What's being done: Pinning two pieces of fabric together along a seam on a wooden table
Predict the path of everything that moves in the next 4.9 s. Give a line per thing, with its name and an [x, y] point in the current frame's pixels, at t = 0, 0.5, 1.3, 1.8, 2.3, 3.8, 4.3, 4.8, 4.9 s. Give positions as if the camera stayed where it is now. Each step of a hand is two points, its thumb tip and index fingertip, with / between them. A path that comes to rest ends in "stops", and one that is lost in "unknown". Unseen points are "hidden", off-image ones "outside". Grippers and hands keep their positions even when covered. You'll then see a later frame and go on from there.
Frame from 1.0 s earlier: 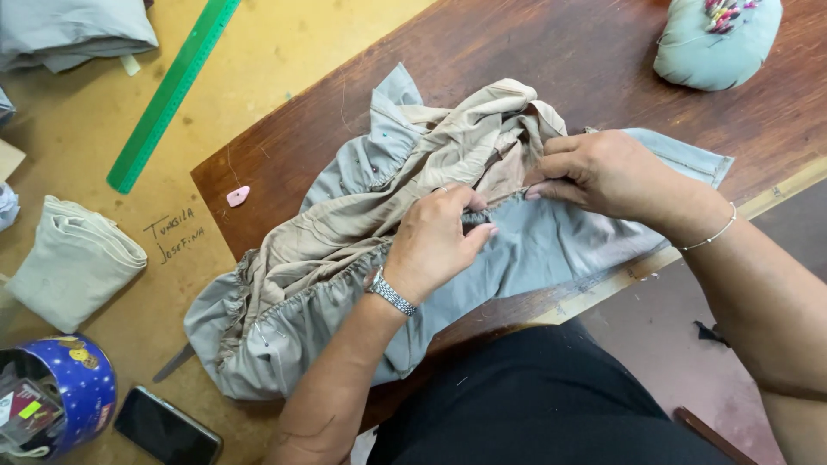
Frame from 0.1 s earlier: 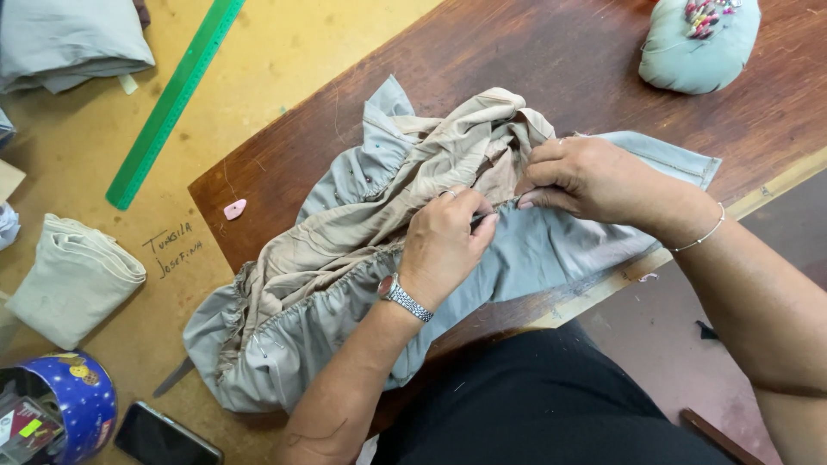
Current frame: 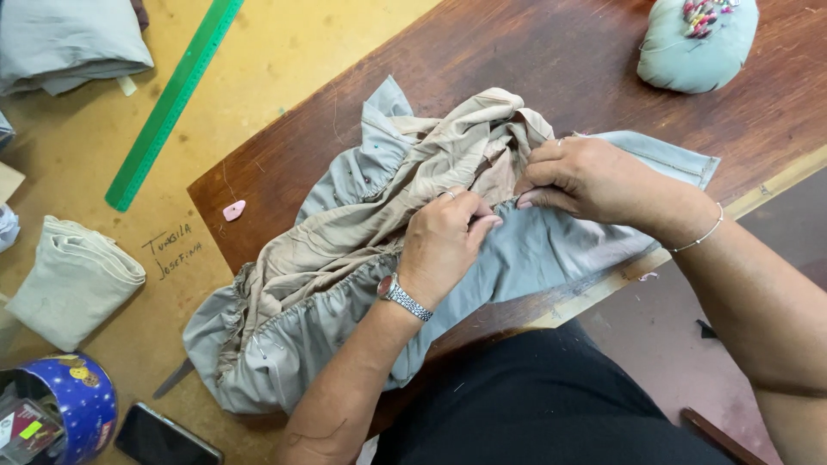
left hand: [493, 221]/[488, 219] [498, 219]/[499, 213] [489, 242]/[484, 194] [409, 225]/[418, 230] [523, 220]/[506, 201] [522, 203]/[530, 190] [517, 210]/[523, 190] [515, 220]/[516, 205] [512, 222]/[515, 205]
right hand: [518, 207]/[529, 200] [513, 222]/[529, 202] [519, 207]/[532, 197] [528, 208]/[523, 194] [521, 206]/[520, 196] [550, 192]/[562, 173] [530, 220]/[538, 208] [521, 242]/[530, 236] [538, 227]/[541, 216]

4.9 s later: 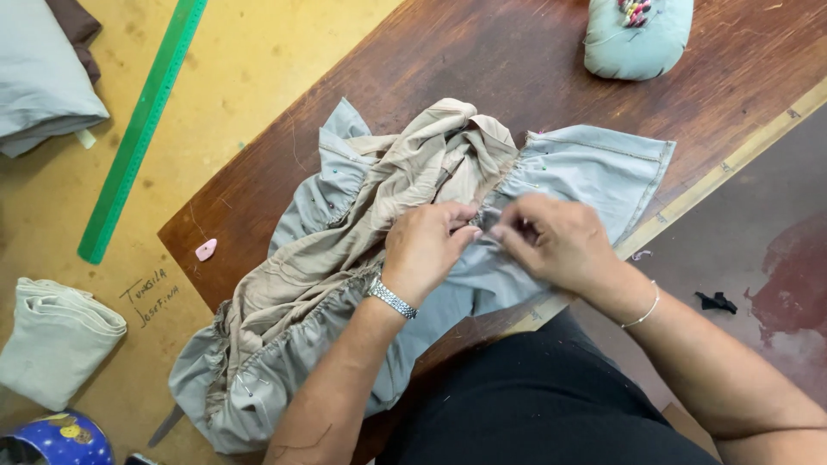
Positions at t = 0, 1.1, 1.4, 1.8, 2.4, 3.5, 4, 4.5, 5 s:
grey and beige gathered fabric garment: [394, 262] [399, 254] [405, 258] [407, 253] [397, 262] [396, 265] [389, 263] [382, 265] [376, 269]
left hand: [475, 230]/[478, 212] [479, 226]/[474, 213] [476, 212]/[479, 211] [477, 216]/[477, 217] [475, 219]/[478, 208] [480, 226]/[487, 211] [463, 222]/[479, 224] [459, 254]/[453, 236] [449, 255]/[434, 230]
right hand: [501, 233]/[502, 221] [604, 117]/[609, 104] [681, 28]/[684, 14] [661, 8]/[682, 14] [524, 232]/[533, 226] [502, 242]/[505, 244] [503, 223]/[506, 218] [485, 253]/[486, 212] [470, 241]/[472, 232]

